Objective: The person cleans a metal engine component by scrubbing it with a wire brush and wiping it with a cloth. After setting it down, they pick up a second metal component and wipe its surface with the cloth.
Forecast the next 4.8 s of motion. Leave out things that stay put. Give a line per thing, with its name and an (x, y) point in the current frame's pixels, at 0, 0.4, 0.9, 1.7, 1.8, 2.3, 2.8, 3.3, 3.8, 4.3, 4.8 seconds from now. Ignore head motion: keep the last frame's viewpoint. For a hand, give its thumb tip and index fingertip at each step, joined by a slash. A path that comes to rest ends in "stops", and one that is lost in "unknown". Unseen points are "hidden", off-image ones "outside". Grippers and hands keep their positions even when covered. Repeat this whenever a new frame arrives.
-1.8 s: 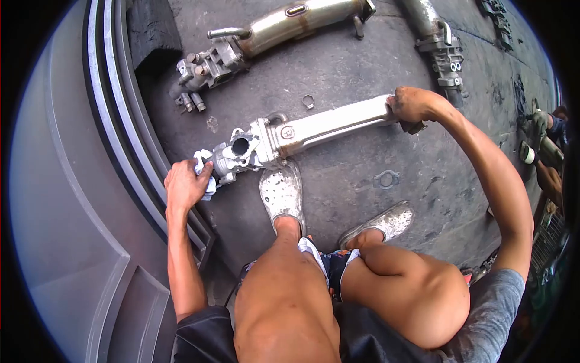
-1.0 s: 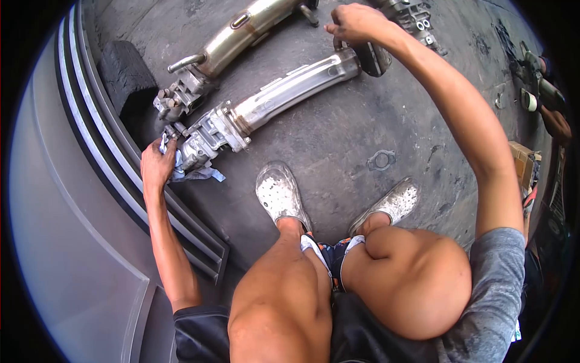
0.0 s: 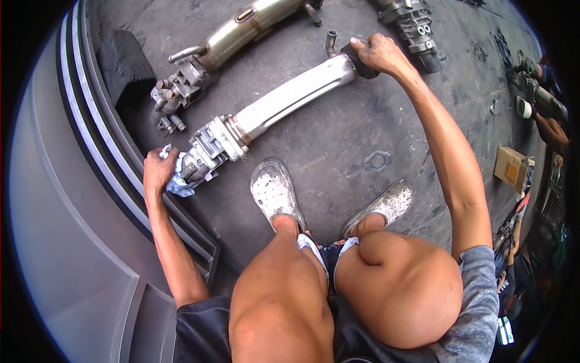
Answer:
shiny rectangular metal engine cooler: (267, 112) (265, 96) (286, 77) stops
white crumpled cloth: (179, 180) (186, 174) (179, 180) (441, 144) (433, 127) (366, 66) (437, 119) (463, 49) outside outside outside
left hand: (175, 149)/(166, 153) (176, 139)/(160, 139) (154, 161)/(144, 156) (397, 156)/(379, 98) (395, 119)/(383, 102) (344, 8)/(389, 34) (423, 132)/(440, 96) (456, 59)/(471, 39) (478, 10)/outside outside outside
right hand: (354, 41)/(372, 53) (345, 35)/(351, 32) (372, 21)/(379, 24) (463, 106)/(433, 89) (460, 110)/(432, 90) (455, 135)/(433, 121) (448, 119)/(412, 108) (468, 109)/(444, 107) (477, 101)/(471, 102) (469, 94)/(464, 96) (443, 81)/(428, 86)

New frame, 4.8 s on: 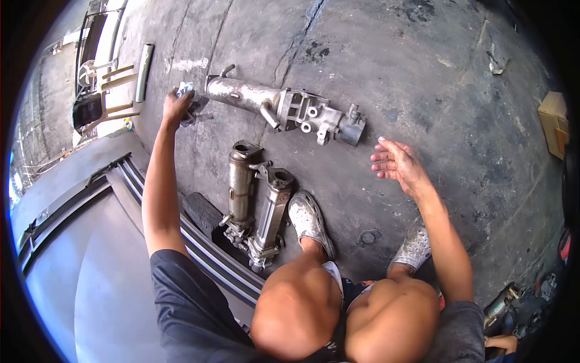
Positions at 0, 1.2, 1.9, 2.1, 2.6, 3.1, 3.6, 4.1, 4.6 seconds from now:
white crumpled cloth: (190, 102) (188, 92) (346, 38) (418, 55) (414, 128) (373, 166) (397, 154) (414, 142) (398, 134)
dull cylindrical metal engine cooler: (283, 107) (287, 119) (462, 207) (477, 219) (470, 233) (449, 233) (461, 226) (464, 225) (466, 221)
left hand: (191, 93)/(183, 91) (196, 89)/(202, 88) (396, 65)/(386, 57) (464, 96)/(451, 86) (467, 161)/(459, 155) (418, 182)/(407, 168) (413, 176)/(403, 157) (422, 173)/(426, 171) (416, 174)/(418, 164)
right hand: (380, 140)/(374, 150) (359, 137)/(371, 135) (501, 261)/(490, 262) (499, 276)/(494, 274) (498, 277)/(493, 275) (500, 260)/(493, 261) (493, 282)/(500, 283) (361, 350)/(367, 347) (380, 323)/(403, 326)

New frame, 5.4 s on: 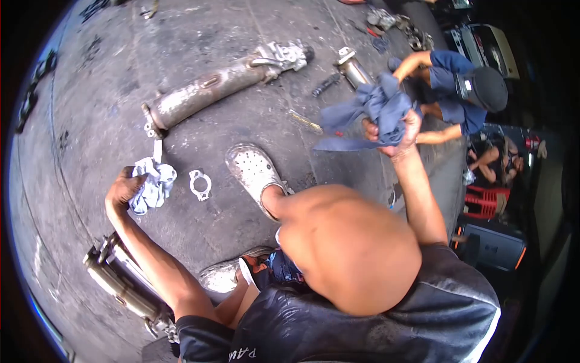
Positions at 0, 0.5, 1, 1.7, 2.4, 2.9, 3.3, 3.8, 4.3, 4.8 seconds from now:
white crumpled cloth: (152, 184) (91, 192) (47, 198) (199, 178) stops
dark blue rag: (376, 111) (341, 54) (189, 128) (175, 10) outside (106, 92) (106, 204) (85, 218) (64, 214) (66, 210)
left hand: (145, 176)/(138, 170) (72, 210)/(67, 196) (33, 229)/(26, 218) (203, 184)/(196, 160) (125, 60)/(139, 42) (144, 103)/(134, 89) (127, 198)/(110, 169) (107, 202)/(96, 185) (75, 218)/(68, 210) (74, 201)/(67, 201)
right hand: (398, 109)/(363, 96) (385, 38)/(371, 29) (249, 107)/(242, 82) outside outside (137, 51)/(151, 28) (130, 97)/(134, 73) (174, 116)/(171, 84) (203, 233)/(191, 170) (230, 266)/(212, 184)

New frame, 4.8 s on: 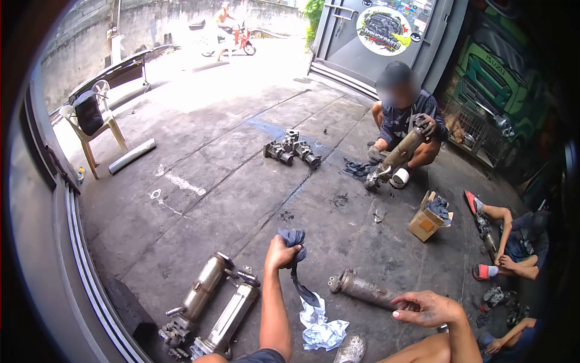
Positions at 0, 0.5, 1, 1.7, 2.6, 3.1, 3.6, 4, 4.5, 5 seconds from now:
dark blue rag: (293, 245) (295, 250) (297, 249) (300, 248) (305, 252) (310, 255) (311, 244) (312, 246) (304, 243) (299, 244)
left hand: (294, 249)/(289, 243) (296, 247)/(289, 242) (298, 242)/(293, 236) (300, 247)/(298, 240) (307, 246)/(299, 237) (297, 243)/(292, 234) (301, 243)/(295, 234) (304, 245)/(297, 237) (301, 243)/(295, 234) (300, 241)/(290, 230)

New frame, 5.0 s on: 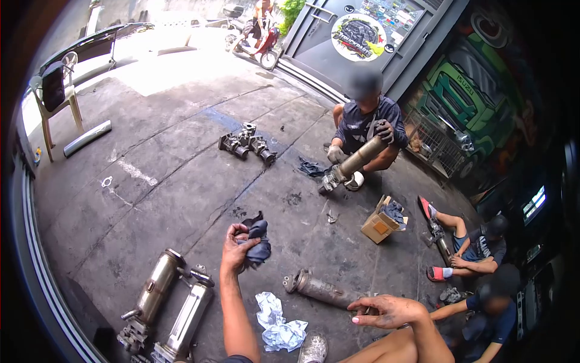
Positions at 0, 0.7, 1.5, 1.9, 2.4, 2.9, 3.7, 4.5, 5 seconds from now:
dark blue rag: (256, 243) (264, 246) (259, 249) (259, 256) (259, 249) (263, 243) (282, 275) (322, 265) (345, 243)
left hand: (257, 240)/(246, 228) (264, 246)/(254, 235) (261, 245)/(249, 236) (255, 250)/(245, 235) (262, 248)/(254, 234) (255, 240)/(247, 228) (327, 269)/(324, 250) (310, 258)/(288, 242) (332, 267)/(329, 263)
right hand: (354, 323)/(351, 310) (350, 317)/(349, 308) (339, 318)/(341, 308) (335, 316)/(338, 307) (335, 314)/(336, 305) (336, 307)/(334, 302) (325, 300)/(339, 266) (332, 264)/(329, 258) (359, 248)/(364, 224)

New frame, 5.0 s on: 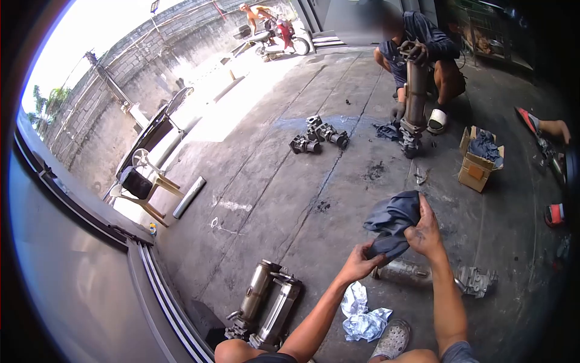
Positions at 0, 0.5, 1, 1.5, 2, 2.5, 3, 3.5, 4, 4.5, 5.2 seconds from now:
dark blue rag: (392, 223) (369, 235) (370, 243) (371, 240) (385, 235) (449, 258) (405, 261) (410, 264) (410, 265) (396, 250) (393, 247)
left hand: (385, 254)/(385, 248) (374, 233)/(367, 222) (369, 243)/(366, 229) (367, 244)/(361, 235) (378, 239)/(379, 219) (371, 261)/(366, 250) (386, 248)/(386, 245) (386, 247)/(388, 243) (383, 248)/(382, 242) (381, 250)/(377, 244) (379, 250)/(377, 245)
right hand: (402, 230)/(410, 194) (388, 248)/(383, 234) (376, 245)/(371, 227) (383, 233)/(379, 228) (416, 219)/(404, 205) (455, 250)/(445, 250) (403, 274)/(405, 259) (416, 271)/(418, 260) (412, 267)/(412, 257) (397, 252)/(393, 244) (393, 250)/(396, 245)

